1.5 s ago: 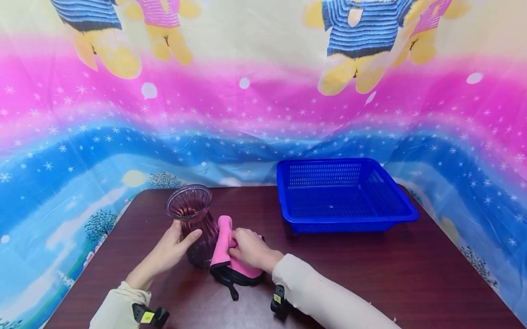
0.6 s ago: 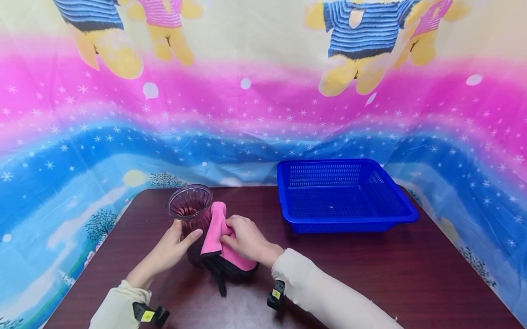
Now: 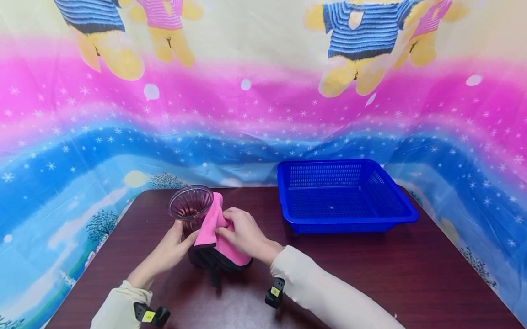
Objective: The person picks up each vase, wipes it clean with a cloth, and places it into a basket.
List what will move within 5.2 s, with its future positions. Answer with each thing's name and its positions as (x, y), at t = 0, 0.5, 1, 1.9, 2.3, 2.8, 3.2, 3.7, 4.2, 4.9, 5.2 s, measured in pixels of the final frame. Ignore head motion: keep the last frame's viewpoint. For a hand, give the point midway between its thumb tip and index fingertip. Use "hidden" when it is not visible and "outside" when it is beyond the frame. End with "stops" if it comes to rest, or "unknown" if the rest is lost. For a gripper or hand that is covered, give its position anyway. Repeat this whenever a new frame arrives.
pink cloth with black trim: (219, 238) (217, 234) (218, 236) (226, 244) (229, 249) (232, 255) (232, 256) (232, 257) (232, 256) (229, 251) (227, 247)
right hand: (221, 231) (220, 228) (221, 230) (228, 239) (232, 244) (236, 250) (237, 251) (237, 251) (237, 250) (233, 246) (229, 243)

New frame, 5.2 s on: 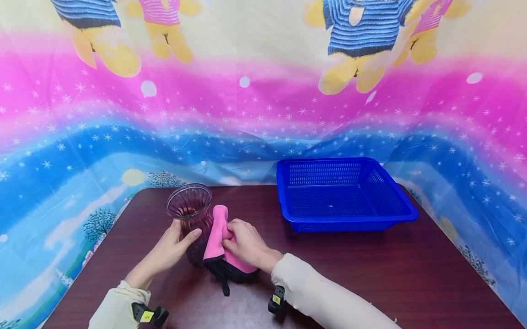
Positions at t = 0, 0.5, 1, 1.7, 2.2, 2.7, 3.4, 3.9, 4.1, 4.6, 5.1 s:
pink cloth with black trim: (226, 247) (221, 241) (216, 235) (215, 232) (215, 232) (216, 234) (220, 238) (224, 243) (225, 245) (227, 249) (229, 254)
right hand: (228, 242) (222, 236) (219, 230) (217, 227) (217, 228) (218, 229) (222, 235) (227, 239) (228, 240) (231, 245) (235, 248)

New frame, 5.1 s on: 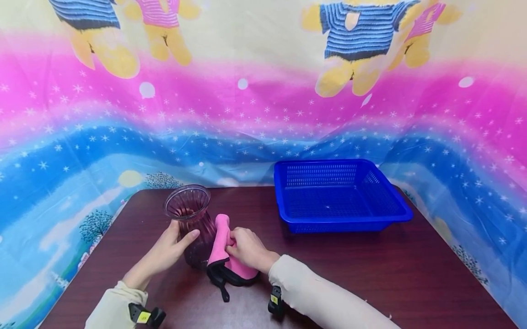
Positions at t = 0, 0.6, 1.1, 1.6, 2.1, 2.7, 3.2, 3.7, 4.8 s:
pink cloth with black trim: (227, 255) (229, 257) (228, 256) (225, 251) (219, 241) (214, 234) (214, 235) (217, 239) (224, 249)
right hand: (233, 249) (234, 251) (233, 251) (228, 246) (221, 237) (217, 229) (215, 229) (219, 234) (229, 245)

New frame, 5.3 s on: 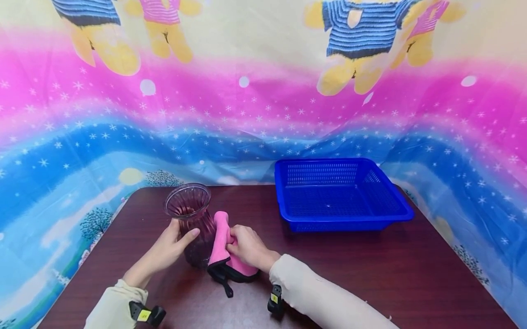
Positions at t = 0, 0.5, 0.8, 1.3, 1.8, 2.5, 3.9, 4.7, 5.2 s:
pink cloth with black trim: (228, 252) (229, 254) (229, 254) (230, 254) (230, 255) (236, 258) (257, 263) (275, 267) (290, 267)
right hand: (232, 247) (233, 248) (234, 248) (234, 248) (234, 248) (236, 252) (252, 258) (273, 263) (287, 263)

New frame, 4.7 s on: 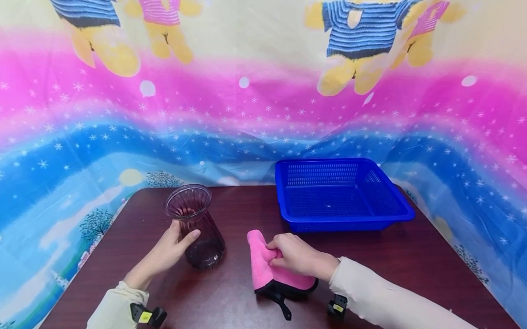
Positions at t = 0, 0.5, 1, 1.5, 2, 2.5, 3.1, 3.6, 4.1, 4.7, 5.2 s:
pink cloth with black trim: (276, 268) (291, 268) (305, 267) (317, 266) (333, 268) (328, 271) stops
right hand: (273, 263) (287, 263) (301, 262) (314, 261) (330, 262) (320, 264) (321, 270) (323, 270) (325, 242) (339, 219) (341, 219)

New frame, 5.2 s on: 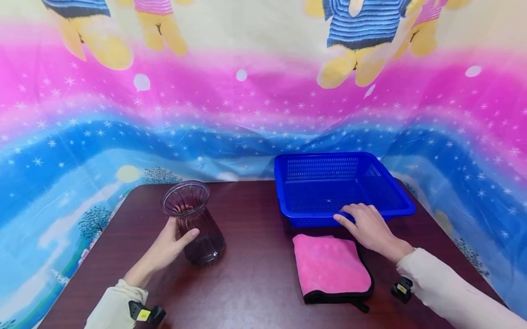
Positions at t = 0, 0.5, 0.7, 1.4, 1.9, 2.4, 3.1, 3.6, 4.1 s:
purple glass vase: (195, 225) (195, 224) (195, 224) (195, 220) (198, 207) (207, 195) (220, 181) (235, 171) (256, 164)
left hand: (196, 218) (200, 226) (199, 226) (199, 221) (204, 207) (210, 193) (225, 181) (240, 171) (260, 165)

